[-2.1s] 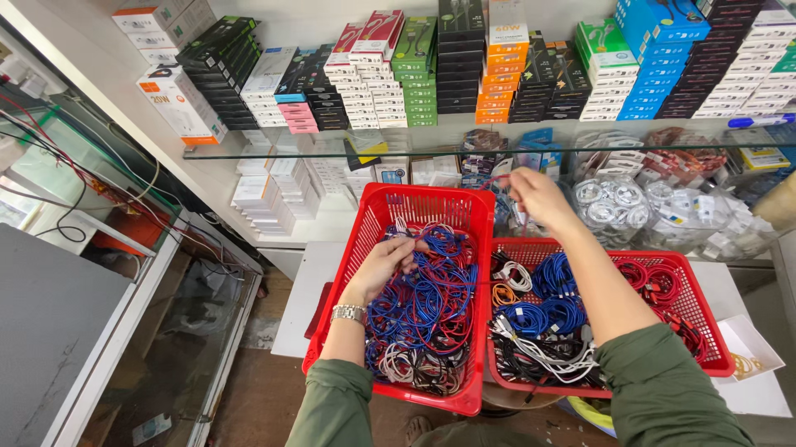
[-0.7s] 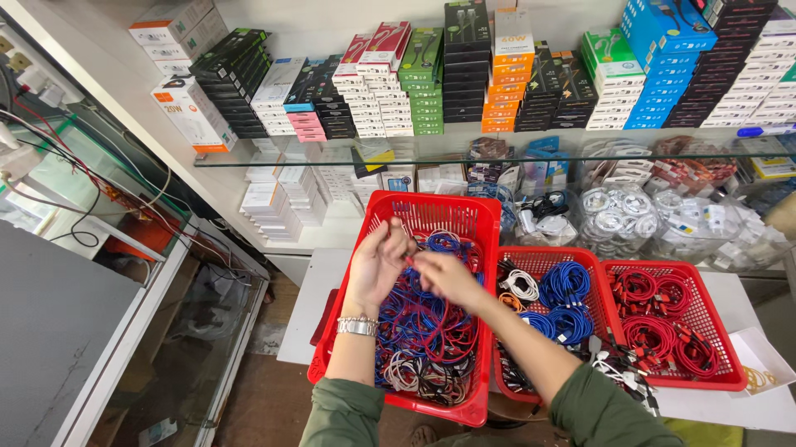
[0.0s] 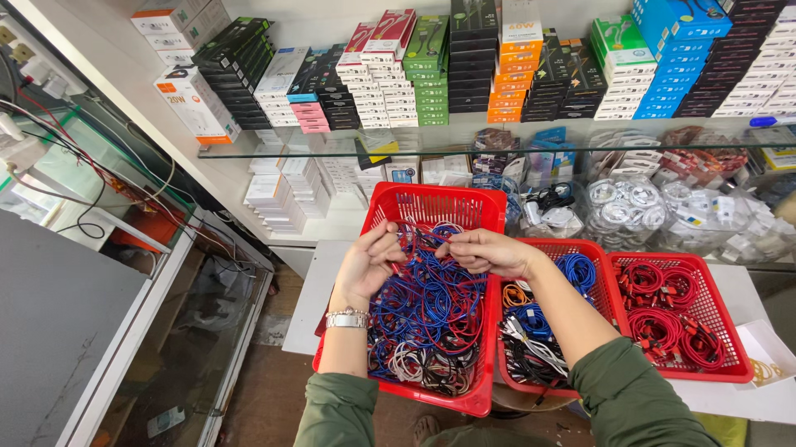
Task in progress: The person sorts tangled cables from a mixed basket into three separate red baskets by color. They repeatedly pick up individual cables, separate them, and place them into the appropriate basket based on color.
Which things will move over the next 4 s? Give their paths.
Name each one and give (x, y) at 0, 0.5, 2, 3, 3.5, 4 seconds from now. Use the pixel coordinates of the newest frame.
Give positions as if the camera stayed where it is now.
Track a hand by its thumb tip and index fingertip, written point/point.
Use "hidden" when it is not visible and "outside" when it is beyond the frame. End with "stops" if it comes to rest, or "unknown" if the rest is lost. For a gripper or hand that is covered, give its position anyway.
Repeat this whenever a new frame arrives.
red braided cable: (420, 246) (432, 285) (455, 242) (450, 235) (466, 243) (513, 264)
left hand: (382, 223)/(389, 231) (381, 202)/(394, 200) (437, 241)/(440, 265) (441, 233)/(448, 237) (465, 246)/(466, 237) (505, 253)/(513, 256)
right hand: (454, 245)/(439, 256) (409, 311)/(400, 312) (490, 203)/(481, 215) (442, 247)/(455, 217) (468, 245)/(472, 241) (526, 250)/(515, 239)

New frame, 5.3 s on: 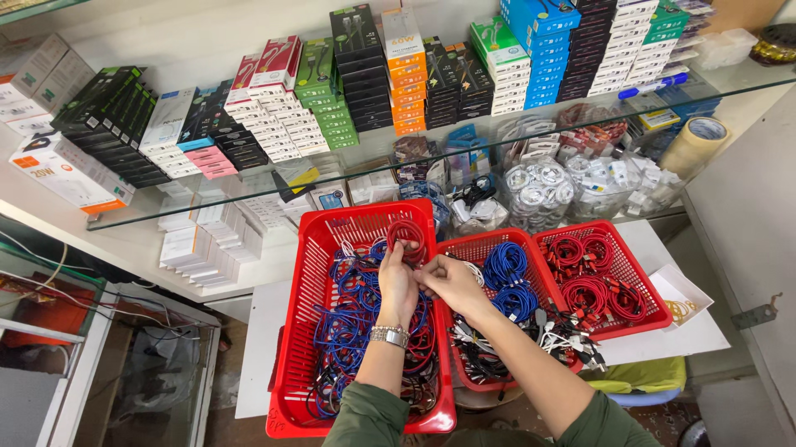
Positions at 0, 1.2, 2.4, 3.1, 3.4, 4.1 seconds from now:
red braided cable: (407, 241) (414, 253) (438, 259) (439, 266) (443, 272) (461, 254)
left hand: (396, 243)/(404, 243) (407, 256)/(400, 250) (436, 251)/(429, 236) (443, 263)/(436, 243) (445, 260)/(435, 243) (451, 261)/(449, 257)
right hand: (418, 272)/(422, 279) (417, 262)/(413, 261) (429, 276)/(429, 244) (438, 287)/(439, 238) (442, 289)/(437, 239) (463, 262)/(452, 237)

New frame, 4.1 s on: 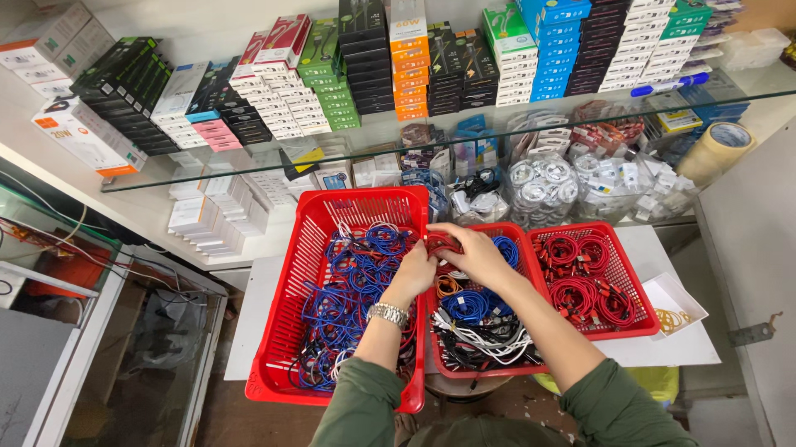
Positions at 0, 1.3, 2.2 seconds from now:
red braided cable: (442, 247) (452, 248) (463, 256)
left hand: (433, 254)/(433, 249) (455, 270)/(451, 255) (458, 253)/(451, 261)
right hand: (439, 256)/(431, 229) (466, 268)/(460, 255) (473, 263)/(474, 248)

